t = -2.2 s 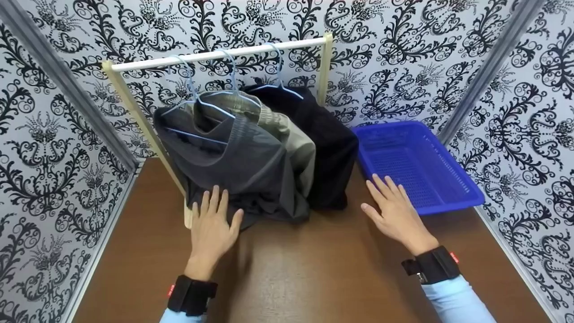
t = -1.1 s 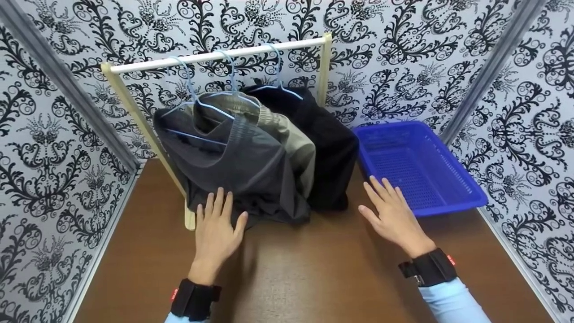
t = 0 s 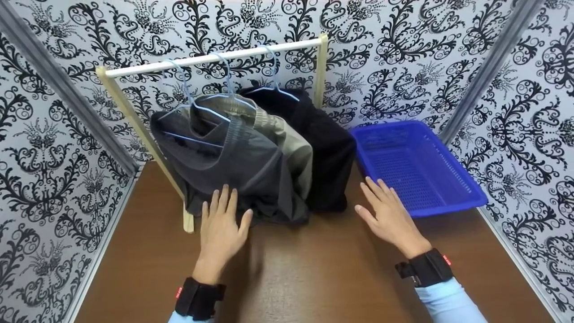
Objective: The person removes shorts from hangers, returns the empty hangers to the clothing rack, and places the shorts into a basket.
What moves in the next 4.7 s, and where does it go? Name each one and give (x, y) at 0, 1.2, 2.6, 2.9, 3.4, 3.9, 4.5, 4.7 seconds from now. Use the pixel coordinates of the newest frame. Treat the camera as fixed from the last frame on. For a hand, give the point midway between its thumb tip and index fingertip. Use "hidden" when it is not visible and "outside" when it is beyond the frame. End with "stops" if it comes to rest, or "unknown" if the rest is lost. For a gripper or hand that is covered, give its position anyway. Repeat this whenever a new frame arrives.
left hand: (245, 201) (269, 193) (306, 187) (311, 185) (316, 182) (321, 180) stops
right hand: (361, 197) (355, 188) (355, 164) (355, 157) (351, 146) (344, 142) (337, 134) (332, 136)

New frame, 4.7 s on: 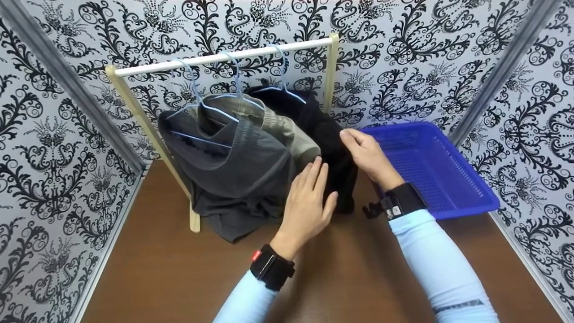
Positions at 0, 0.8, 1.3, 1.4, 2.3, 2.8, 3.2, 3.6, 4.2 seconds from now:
black shorts: (330, 142) (332, 141) (331, 137) (332, 136) (345, 141) (349, 142) (354, 149) (359, 160) (365, 176)
light blue wire hanger: (284, 91) (286, 90) (290, 85) (291, 84) (320, 88) (326, 89) (335, 97) (347, 109) (358, 133)
right hand: (341, 137) (343, 129) (349, 125) (351, 124) (382, 128) (387, 129) (395, 139) (409, 151) (416, 175)

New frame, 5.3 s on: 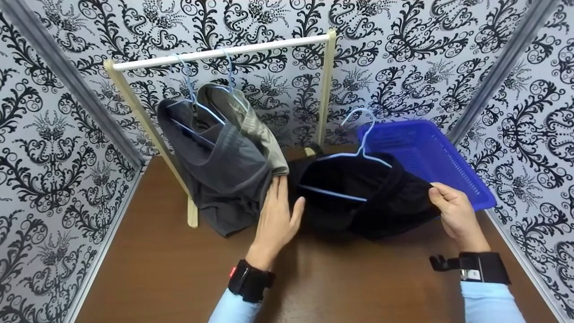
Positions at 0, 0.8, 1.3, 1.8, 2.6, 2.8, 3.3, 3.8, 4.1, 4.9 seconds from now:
black shorts: (363, 196) (361, 200) (355, 200) (343, 204) (333, 210) stops
light blue wire hanger: (358, 162) (358, 170) (355, 169) (351, 172) (342, 181) (343, 184) stops
left hand: (294, 186) (297, 190) (293, 194) (283, 194) (275, 193) (275, 193) (277, 191) (277, 192) (274, 193) (272, 195)
right hand: (425, 190) (427, 190) (422, 186) (409, 179) (385, 193) (386, 198) (392, 197) stops

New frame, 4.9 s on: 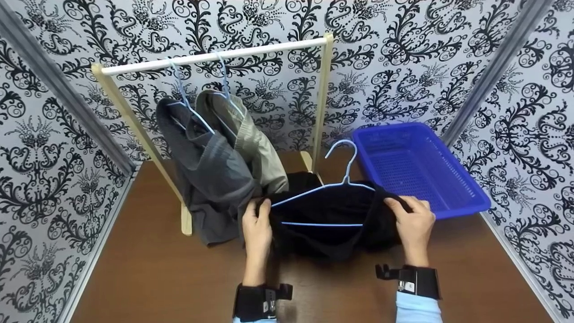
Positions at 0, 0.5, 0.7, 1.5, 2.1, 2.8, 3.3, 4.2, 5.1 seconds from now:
light blue wire hanger: (343, 191) (348, 193) (348, 193) (355, 190) (353, 190) (348, 191) (348, 189) (346, 187) (339, 195)
left hand: (269, 202) (269, 206) (268, 203) (263, 202) (263, 201) (258, 205) (255, 207) (276, 206) (278, 207)
right hand: (394, 202) (398, 205) (399, 205) (404, 207) (403, 207) (399, 207) (399, 207) (395, 204) (389, 205)

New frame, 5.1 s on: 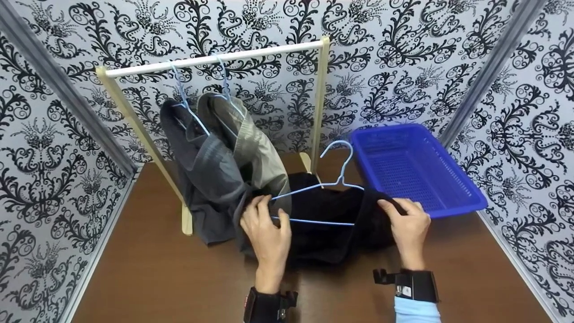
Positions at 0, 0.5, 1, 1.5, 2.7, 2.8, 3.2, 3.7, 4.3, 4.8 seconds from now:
light blue wire hanger: (336, 194) (330, 199) (326, 203) (324, 203) (324, 205) (324, 205) (324, 205) (318, 203) (313, 203) (311, 202)
left hand: (277, 205) (298, 205) (306, 203) (305, 204) (304, 207) (304, 207) (304, 207) (299, 205) (294, 205) (291, 204)
right hand: (386, 204) (379, 204) (374, 203) (364, 202) (357, 202) (357, 202) (360, 200) (368, 197) (376, 196) (381, 197)

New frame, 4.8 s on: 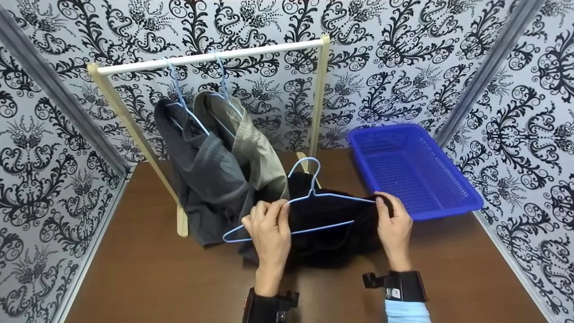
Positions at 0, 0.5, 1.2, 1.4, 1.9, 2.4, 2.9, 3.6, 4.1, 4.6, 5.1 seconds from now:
black shorts: (329, 226) (330, 227) (329, 230) (329, 231) (328, 236) stops
light blue wire hanger: (310, 204) (307, 205) (303, 205) (303, 205) (303, 201) (303, 201) (307, 202) (312, 206) (320, 212) (324, 211) (332, 210)
left hand: (290, 206) (286, 207) (282, 208) (281, 208) (282, 207) (282, 207) (286, 208) (291, 210) (298, 213) (303, 214) (305, 211)
right hand: (380, 198) (385, 199) (388, 203) (389, 206) (383, 211) (375, 213) (376, 214) (382, 202) (372, 206) (372, 209) (380, 214)

